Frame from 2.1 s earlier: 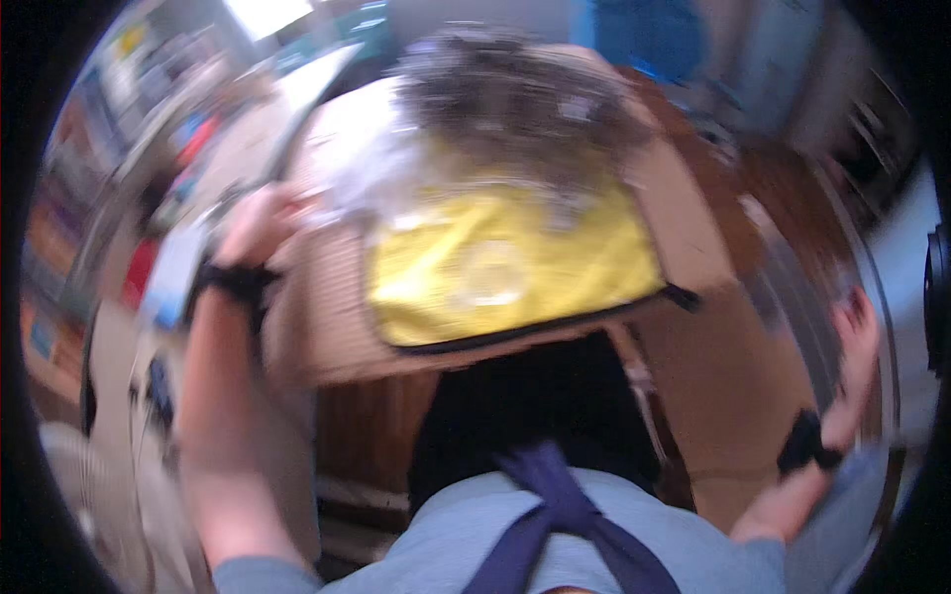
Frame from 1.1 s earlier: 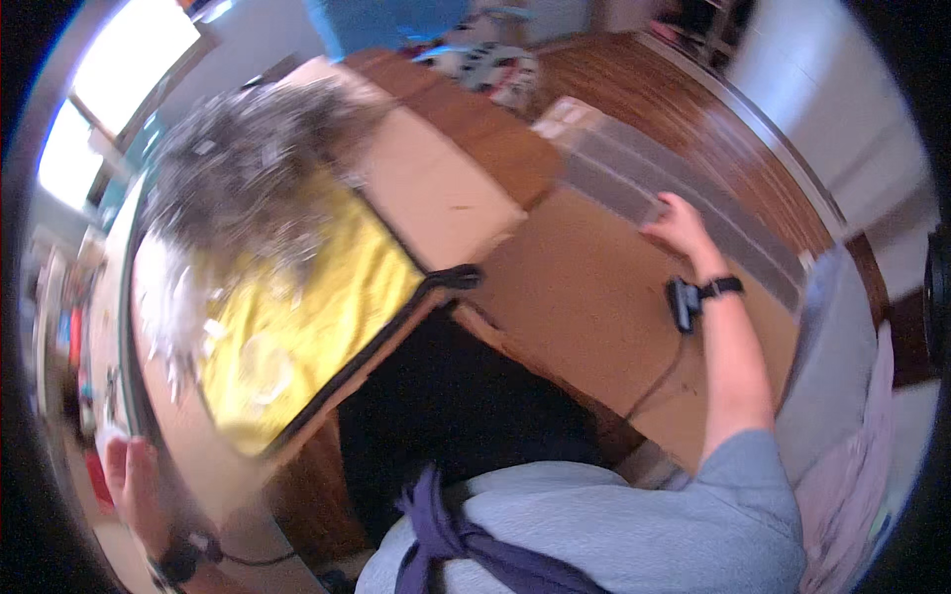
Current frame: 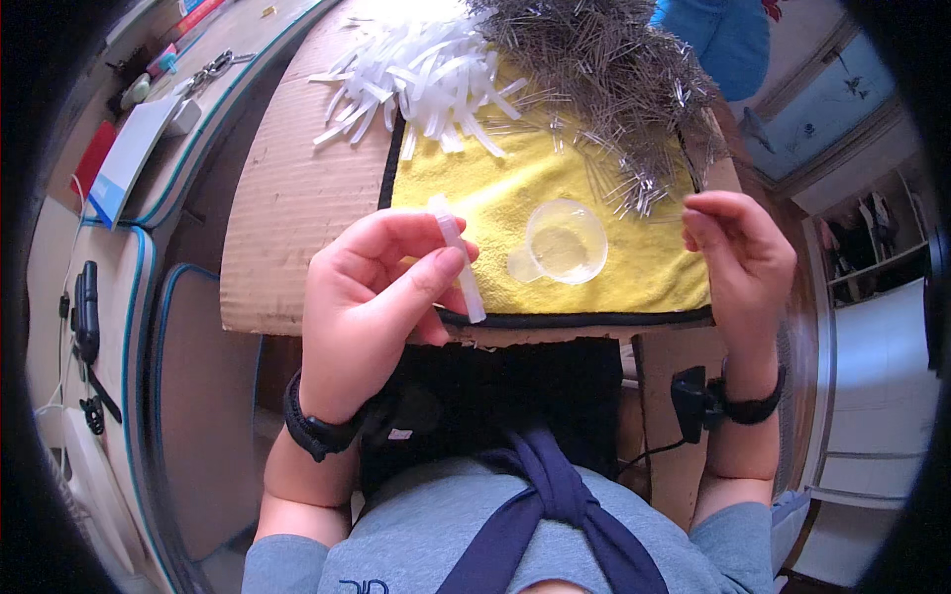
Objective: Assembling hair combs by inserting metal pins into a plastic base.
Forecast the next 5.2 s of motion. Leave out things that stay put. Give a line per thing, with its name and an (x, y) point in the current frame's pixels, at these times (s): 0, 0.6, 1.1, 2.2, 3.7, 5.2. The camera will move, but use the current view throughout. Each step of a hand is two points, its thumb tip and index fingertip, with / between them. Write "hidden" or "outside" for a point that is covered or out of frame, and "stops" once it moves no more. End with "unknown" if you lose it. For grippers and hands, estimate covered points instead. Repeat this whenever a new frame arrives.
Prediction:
white plastic comb strip: (458, 260) (276, 208) hidden hidden hidden hidden
white plastic comb strip: hidden hidden hidden hidden (441, 164) (401, 218)
left hand: (449, 252)/(453, 228) (263, 189)/(272, 172) outside/(352, 2) (333, 140)/(329, 124) (415, 159)/(416, 142) (386, 201)/(411, 175)
right hand: (690, 217)/(690, 201) (667, 257)/(670, 252) (663, 259)/(668, 258) (666, 255)/(669, 250) stops

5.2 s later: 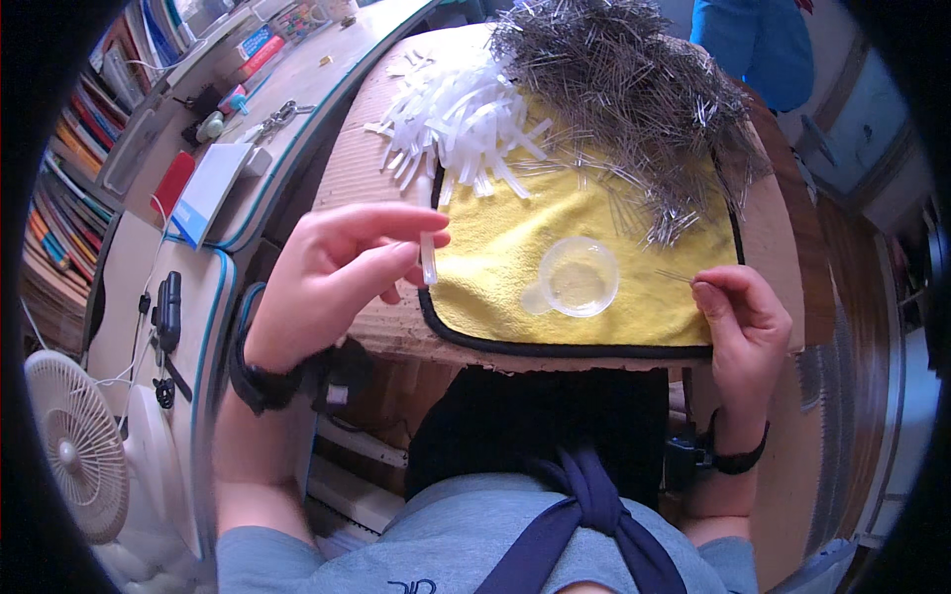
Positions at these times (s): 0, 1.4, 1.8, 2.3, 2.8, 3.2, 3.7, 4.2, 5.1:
white plastic comb strip: (428, 258) (516, 352) (499, 344) (515, 322) (516, 329) (515, 328) (520, 327) (493, 318) (499, 354)
U-shaped metal pin: (676, 278) hidden (569, 272) (571, 284) (551, 285) (551, 287) (554, 304) (533, 284) (544, 352)
left hand: (413, 246)/(437, 222) (505, 365)/(515, 341) (494, 356)/(499, 327) (503, 323)/(514, 279) (507, 324)/(518, 284) (505, 329)/(516, 287) (509, 335)/(522, 291) (484, 318)/(488, 280) (483, 364)/(500, 333)
right hand: (697, 285)/(703, 276) (590, 306)/(581, 277) (611, 268)/(605, 259) (597, 295)/(615, 270) (580, 303)/(602, 282) (583, 304)/(604, 285) (587, 316)/(630, 310) (722, 215)/(721, 204) (650, 276)/(646, 256)

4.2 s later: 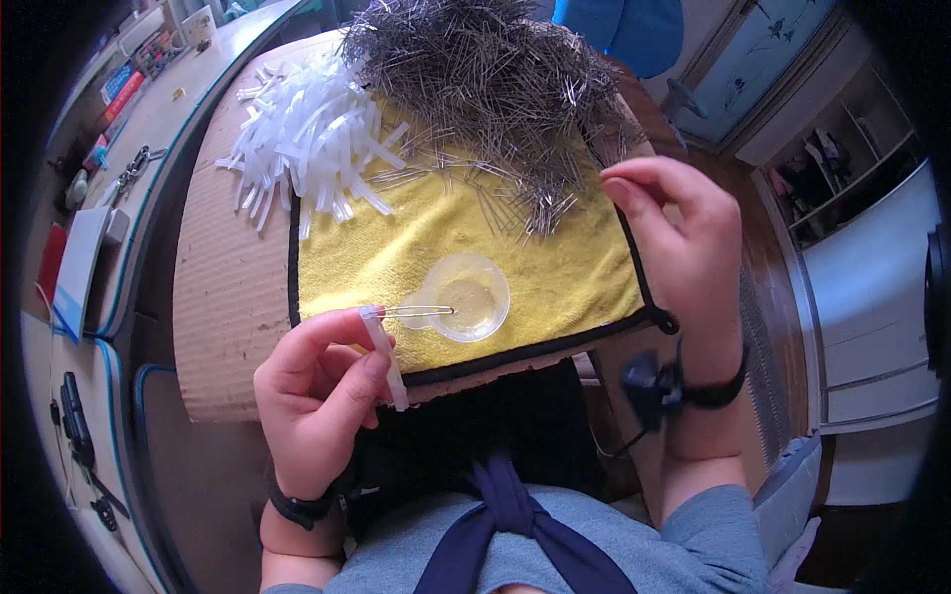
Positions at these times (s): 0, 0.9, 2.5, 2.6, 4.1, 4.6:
white plastic comb strip: (386, 356) (403, 393) (379, 374) (380, 366) (396, 365) (407, 386)
U-shaped metal pin: (419, 310) (449, 379) (409, 319) (407, 308) (437, 331) (453, 367)
U-shaped metal pin: hidden (503, 291) (494, 292) (494, 291) (438, 338) (453, 372)
left hand: (377, 360)/(371, 316) (390, 406)/(398, 373) (378, 385)/(368, 335) (377, 377)/(367, 327) (385, 376)/(389, 334) (391, 394)/(399, 363)
right hand: (611, 198)/(608, 187) (544, 276)/(536, 257) (522, 298)/(524, 275) (519, 300)/(523, 275) (623, 207)/(623, 192) (509, 197)/(501, 175)

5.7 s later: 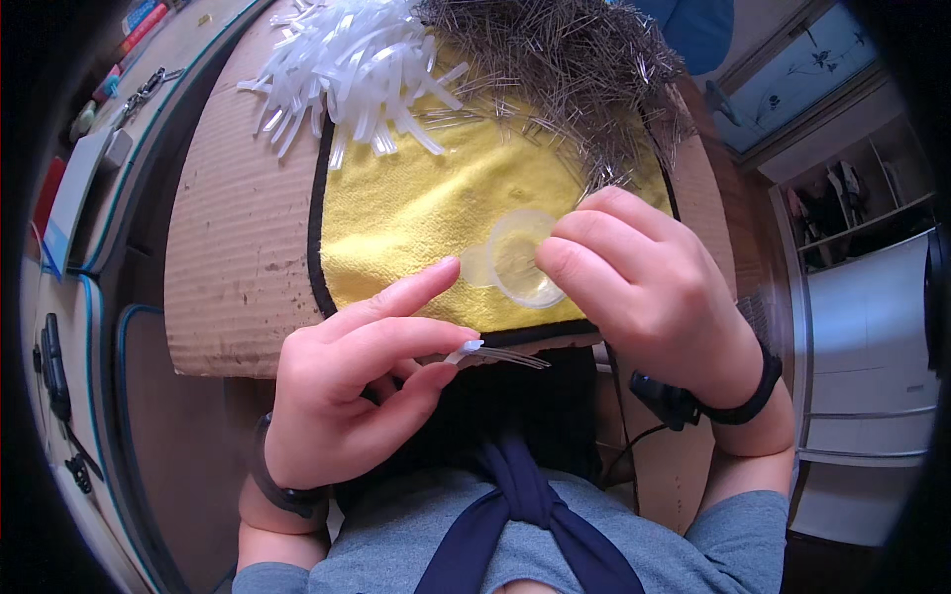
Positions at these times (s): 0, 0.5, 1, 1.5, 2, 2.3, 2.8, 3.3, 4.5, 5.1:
white plastic comb strip: (459, 355) (435, 339) (475, 304) (473, 307) (473, 305) (476, 322) (433, 332) (433, 341) (459, 345) (445, 340)
U-shaped metal pin: (514, 355) (494, 319) (527, 231) (526, 238) (529, 246) (535, 285) (486, 306) (488, 321) (517, 346) (505, 320)
U-shaped metal pin: (508, 361) (491, 325) (528, 248) (528, 257) (529, 259) (534, 292) (485, 314) (485, 327) hidden hidden
U-shaped metal pin: hidden (539, 239) (541, 275) (521, 273) (517, 275) (528, 299) (483, 320) (483, 333) hidden hidden
left hand: (441, 373)/(454, 343) (421, 352)/(436, 312) (453, 298)/(453, 239) (458, 310)/(459, 246) (460, 311)/(461, 252) (456, 329)/(470, 278) (412, 338)/(429, 297) (417, 347)/(435, 310) (436, 366)/(452, 334) (423, 349)/(439, 304)
right hand: (582, 290)/(565, 253) (580, 240)/(580, 231) (570, 287)/(613, 259) (550, 291)/(587, 271) (554, 293)/(606, 271) (544, 329)/(607, 256) (625, 176)/(630, 150) (638, 192)/(643, 175) (593, 270)/(575, 239) (580, 244)/(576, 228)

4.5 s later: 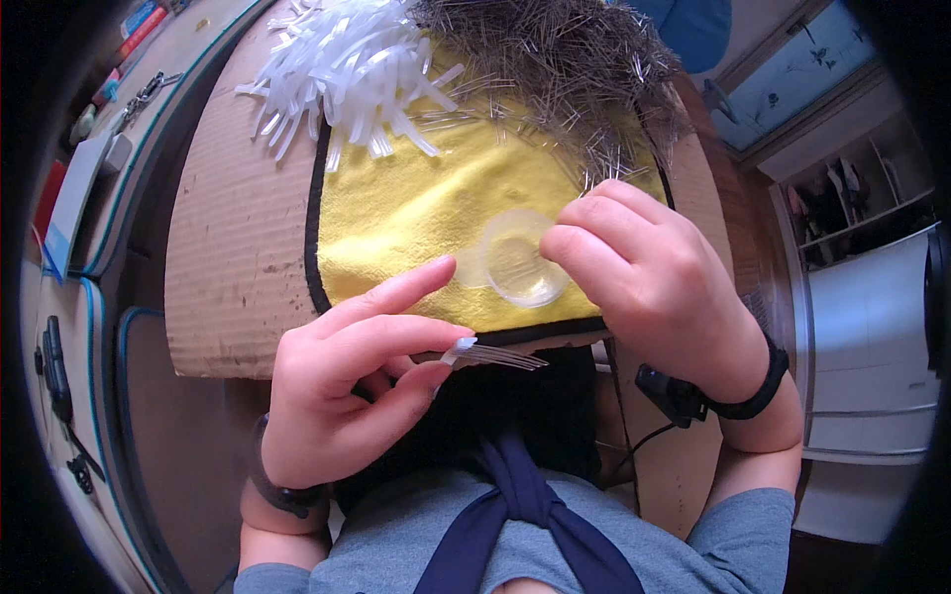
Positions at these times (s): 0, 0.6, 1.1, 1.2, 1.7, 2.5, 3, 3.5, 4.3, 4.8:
white plastic comb strip: (453, 353) (438, 348) (458, 303) (459, 306) (464, 309) (377, 318) (438, 355) (463, 361) (421, 282) (454, 293)
U-shaped metal pin: (511, 353) (498, 328) (504, 228) (507, 231) (521, 264) (404, 295) hidden hidden (455, 207) (501, 225)
U-shaped metal pin: hidden hidden (508, 245) (511, 249) (521, 274) hidden hidden hidden (461, 224) (504, 241)
U-shaped metal pin: hidden hidden (512, 262) (515, 266) (519, 282) hidden hidden hidden (466, 240) (508, 256)
U-shaped metal pin: hidden (527, 252) (521, 296) (508, 291) (509, 292) hidden hidden hidden (471, 256) (511, 273)
U-shaped metal pin: hidden hidden hidden hidden hidden (618, 192) (632, 233) (606, 245) (554, 269) (503, 293)
left hand: (430, 374)/(445, 343) (417, 357)/(432, 312) (441, 306)/(436, 247) (441, 308)/(438, 246) (440, 315)/(438, 257) (379, 325)/(372, 288) (410, 369)/(435, 344) (429, 379)/(450, 359) (414, 306)/(405, 233) (448, 323)/(437, 249)
right hand: (587, 277)/(568, 246) (573, 251)/(569, 236) (558, 311)/(591, 282) (548, 308)/(581, 279) (534, 312)/(584, 241) (652, 198)/(649, 185) (682, 234)/(679, 215) (575, 275)/(559, 241) (582, 292)/(600, 267) (543, 309)/(565, 292)

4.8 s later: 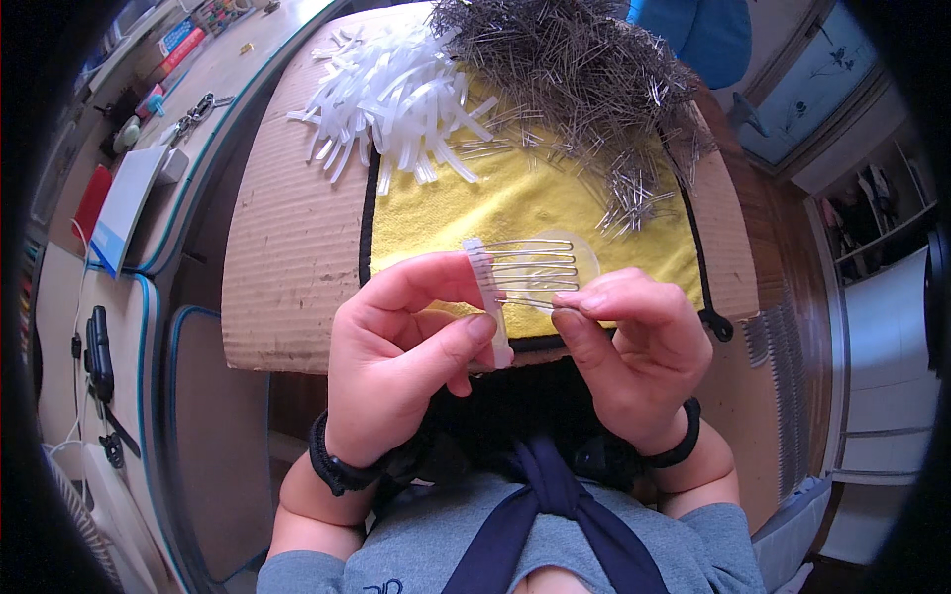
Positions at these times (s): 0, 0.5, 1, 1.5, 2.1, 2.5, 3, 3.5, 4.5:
white plastic comb strip: (489, 301) (489, 301) (491, 306) (452, 332) (479, 361) (485, 363) (497, 367) (495, 369) (498, 292)
U-shaped metal pin: (529, 244) (531, 247) (533, 263) hidden hidden hidden hidden hidden (534, 232)
U-shaped metal pin: (530, 301) (531, 302) (534, 306) hidden hidden hidden hidden hidden (550, 287)
U-shaped metal pin: hidden hidden hidden hidden hidden (641, 270) hidden hidden (542, 299)
left hand: (483, 327)/(475, 264) (482, 328)/(474, 265) (479, 328)/(470, 275) (443, 344)/(439, 307) (460, 367)/(478, 346) (464, 373)/(475, 355) (474, 377)/(484, 363) (470, 378)/(484, 365) (492, 326)/(485, 263)
right hand: (566, 316)/(583, 300) (569, 316)/(586, 300) (566, 323)/(619, 282) (689, 215)/(691, 206) (705, 231)/(709, 221) (666, 272)/(664, 251) (621, 280)/(603, 267) (588, 295)/(569, 276) (581, 314)/(601, 296)

